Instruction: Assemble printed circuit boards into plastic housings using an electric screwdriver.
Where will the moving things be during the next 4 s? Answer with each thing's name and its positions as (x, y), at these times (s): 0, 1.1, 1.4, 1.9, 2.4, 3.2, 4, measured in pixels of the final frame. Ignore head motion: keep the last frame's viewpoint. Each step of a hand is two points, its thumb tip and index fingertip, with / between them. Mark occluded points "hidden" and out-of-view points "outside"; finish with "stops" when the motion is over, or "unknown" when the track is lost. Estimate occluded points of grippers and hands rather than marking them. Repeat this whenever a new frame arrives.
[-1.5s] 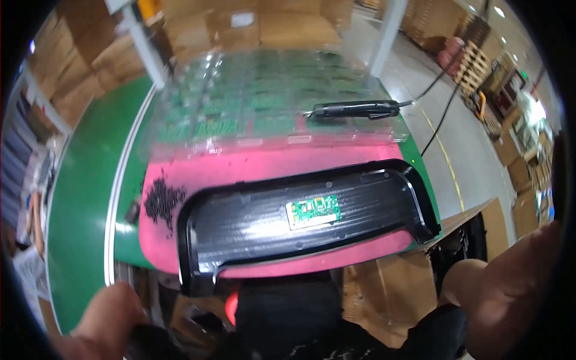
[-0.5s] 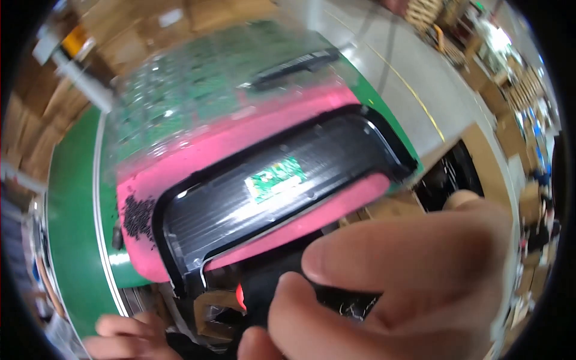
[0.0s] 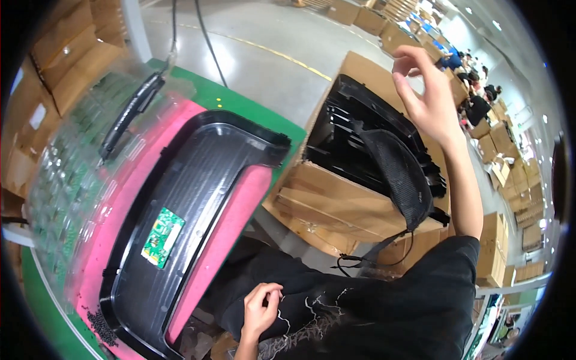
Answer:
black mesh waist bag: (398, 175) (443, 170) (434, 254) (371, 273) (419, 289) hidden hidden
left hand: (276, 292)/(279, 290) (282, 282)/(285, 279) (317, 302)/(325, 278) (233, 307)/(248, 284) outside outside (269, 358)/(273, 359)
right hand: (394, 87)/(399, 70) (452, 165)/(449, 145) (438, 242)/(434, 207) (374, 273)/(372, 260) (390, 302)/(391, 291) (380, 312)/(380, 309) (392, 313)/(380, 313)

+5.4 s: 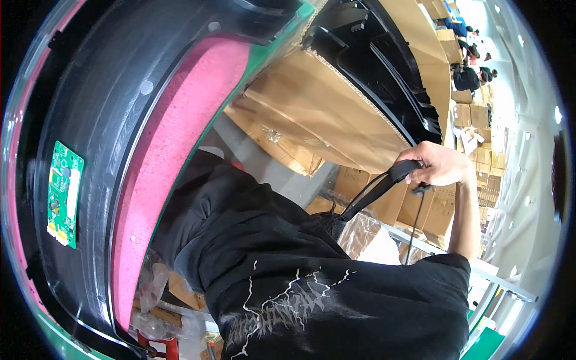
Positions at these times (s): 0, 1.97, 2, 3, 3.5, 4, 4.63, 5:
left hand: (239, 264)/(244, 266) (199, 288)/(211, 276) (198, 286)/(211, 273) (167, 257)/(179, 261) (241, 306)/(229, 294) (260, 293)/(248, 288) (228, 311)/(233, 297) (227, 324)/(228, 311)
right hand: (415, 183)/(402, 175) (226, 218)/(213, 203) (224, 222)/(211, 204) (207, 292)/(197, 273) (200, 279)/(202, 275) (194, 275)/(207, 277) (195, 256)/(205, 261) (212, 259)/(230, 266)

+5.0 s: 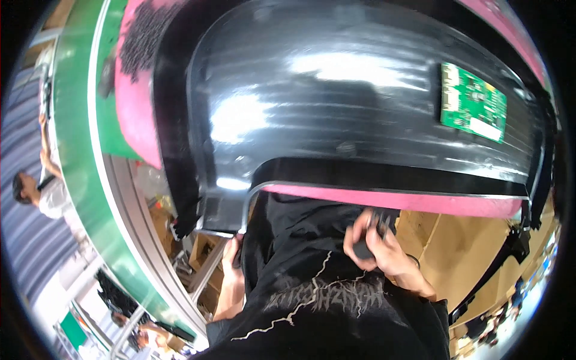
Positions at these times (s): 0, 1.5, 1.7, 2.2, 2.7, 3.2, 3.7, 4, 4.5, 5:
left hand: (231, 239)/(242, 232) (305, 243)/(312, 227) (308, 247)/(314, 229) (292, 243)/(296, 215) unknown
right hand: (372, 231)/(356, 244) (328, 241)/(333, 232) (319, 233)/(320, 215) (362, 270)/(361, 228) unknown

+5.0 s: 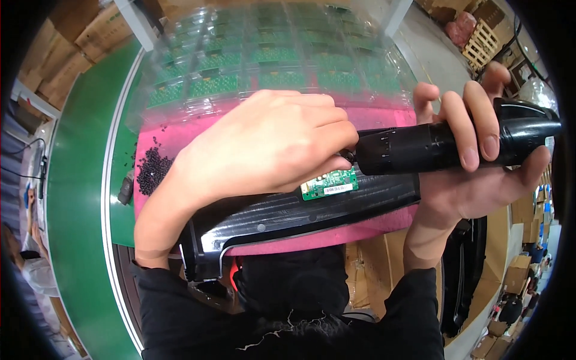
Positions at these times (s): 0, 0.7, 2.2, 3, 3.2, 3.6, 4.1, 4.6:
black electric screwdriver: (455, 142) (442, 139) (427, 173) (420, 164) (415, 161) (403, 154) (386, 136) (370, 129)
left hand: (339, 167)/(342, 144) (298, 165)/(303, 157) (315, 177)/(315, 164) (302, 161)/(301, 151) (311, 165)/(310, 152) (281, 150)/(294, 142) (295, 123)/(289, 121) (291, 145)/(293, 135)
right hand: (544, 149)/(489, 60) (489, 137)/(436, 108) (506, 216)/(481, 142) (496, 212)/(454, 132) (494, 205)/(446, 129) (470, 171)/(403, 115) (405, 127)/(351, 116) (351, 143)/(316, 117)

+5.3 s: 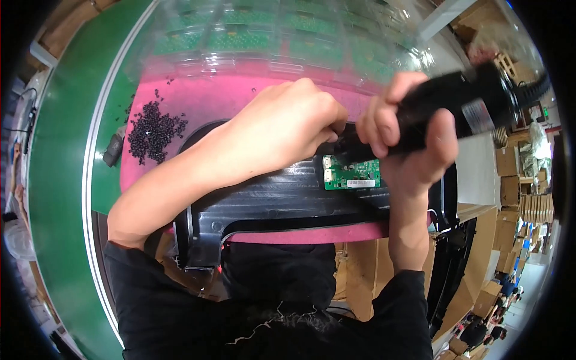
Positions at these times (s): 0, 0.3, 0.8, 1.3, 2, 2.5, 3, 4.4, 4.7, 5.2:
black plastic housing with green circuit board: (324, 182) (324, 182) (324, 182) (324, 182) (324, 182) (324, 182) (324, 182) (329, 181) (328, 176) (327, 167)
black electric screwdriver: (430, 115) (455, 168) (457, 188) (437, 189) (433, 186) (459, 202) (461, 209) (464, 168) (462, 167) (419, 109)
left hand: (324, 134)/(332, 128) (330, 147)/(333, 135) (331, 151)/(342, 140) (346, 136)/(328, 124) (332, 152)/(327, 139) (345, 177)/(345, 159) (342, 185)/(351, 159) (321, 136)/(330, 114) (318, 136)/(328, 111) (246, 126)/(248, 111)
right hand: (450, 114)/(389, 93) (526, 224)/(498, 150) (519, 243)/(495, 173) (485, 241)/(438, 170) (477, 261)/(420, 163) (518, 279)/(517, 199) (518, 278)/(518, 208) (497, 180)/(451, 146) (501, 189)/(451, 143) (476, 140)/(466, 121)

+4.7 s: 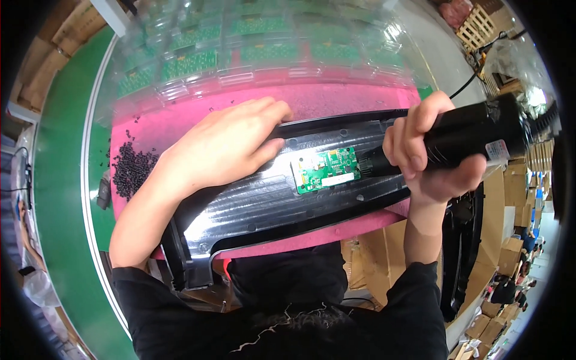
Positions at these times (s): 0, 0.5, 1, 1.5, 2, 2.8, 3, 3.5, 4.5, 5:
black plastic housing with green circuit board: (306, 178) (307, 167) (65, 196) (56, 225) (58, 219) (58, 249) stops
black electric screwdriver: (445, 142) (392, 86) stops
black plastic housing: hidden hidden hidden (455, 226) (469, 227) (337, 192) (313, 177) stops
green circuit board: hidden hidden hidden hidden hidden hidden hidden outside (336, 114) (342, 142)
left hand: (281, 142)/(287, 115) (212, 148)/(210, 134) (40, 235)/(30, 227) (51, 257)/(51, 246) (47, 232)/(51, 229) (284, 154)/(300, 124) (256, 142)/(284, 122) (269, 153)/(290, 126) (310, 117)/(324, 94) (300, 165)/(307, 121)
right hand: (491, 168)/(421, 121) (457, 107)/(444, 88) (498, 194)/(508, 194) (460, 231)/(474, 217) (482, 227)/(492, 227) (356, 228)/(353, 213) (352, 16)/(352, 7) outside (383, 132)/(380, 76) (368, 162)/(379, 116)

